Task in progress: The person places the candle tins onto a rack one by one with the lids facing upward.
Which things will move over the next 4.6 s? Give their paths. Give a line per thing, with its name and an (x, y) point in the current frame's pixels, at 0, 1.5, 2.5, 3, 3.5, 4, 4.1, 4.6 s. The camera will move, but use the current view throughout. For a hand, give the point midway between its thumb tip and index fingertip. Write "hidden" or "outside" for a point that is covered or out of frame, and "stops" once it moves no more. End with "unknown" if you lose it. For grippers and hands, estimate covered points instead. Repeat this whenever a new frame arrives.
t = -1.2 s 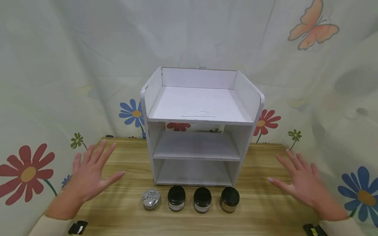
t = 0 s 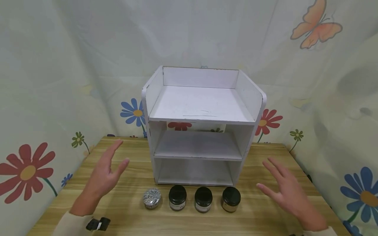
left hand: (124, 149) (132, 147) (141, 143) (143, 139) (146, 136) (148, 135) stops
right hand: (254, 171) (244, 181) (238, 185) (236, 185) (234, 187) (232, 190) stops

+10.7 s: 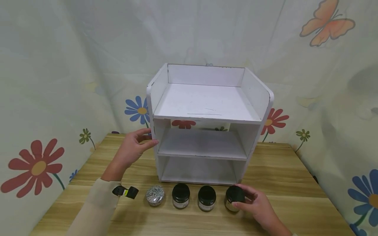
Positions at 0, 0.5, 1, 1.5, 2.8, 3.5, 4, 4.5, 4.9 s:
amber candle jar with black lid: (234, 198) (235, 197) (235, 196) (235, 195) (234, 192) stops
right hand: (229, 192) (229, 190) (230, 189) (230, 188) (228, 185) stops

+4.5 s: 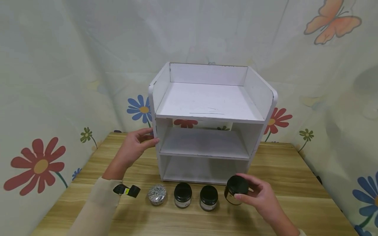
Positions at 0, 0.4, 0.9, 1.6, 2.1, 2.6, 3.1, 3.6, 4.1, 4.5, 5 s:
amber candle jar with black lid: (236, 190) (235, 191) (234, 190) (232, 189) (231, 188) (229, 186) (228, 184) (227, 183) (224, 182) (222, 179) (218, 177)
right hand: (231, 183) (230, 183) (228, 183) (226, 182) (226, 180) (224, 178) (223, 176) (222, 175) (219, 174) (216, 171) (214, 169)

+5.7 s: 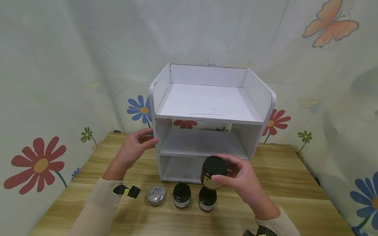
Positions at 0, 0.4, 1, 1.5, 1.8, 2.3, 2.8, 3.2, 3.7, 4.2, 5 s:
amber candle jar with black lid: (214, 172) (211, 172) (210, 170) (209, 168) (209, 166) (207, 162) (206, 156) (205, 150) (203, 147) (202, 141) (196, 136)
right hand: (209, 165) (206, 164) (204, 162) (204, 160) (203, 158) (201, 154) (200, 147) (199, 143) (198, 139) (196, 134) (190, 128)

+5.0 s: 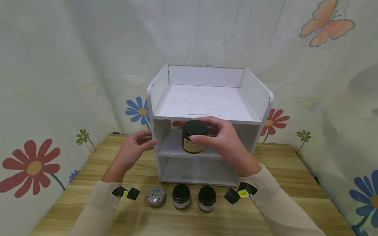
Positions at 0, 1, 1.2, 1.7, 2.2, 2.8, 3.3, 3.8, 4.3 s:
amber candle jar with black lid: (194, 137) (186, 130) (186, 130) (183, 129) (181, 125) (179, 121) (179, 114) (179, 111) (179, 108)
right hand: (188, 129) (181, 123) (180, 123) (177, 123) (175, 118) (173, 113) (173, 107) (173, 103) (173, 100)

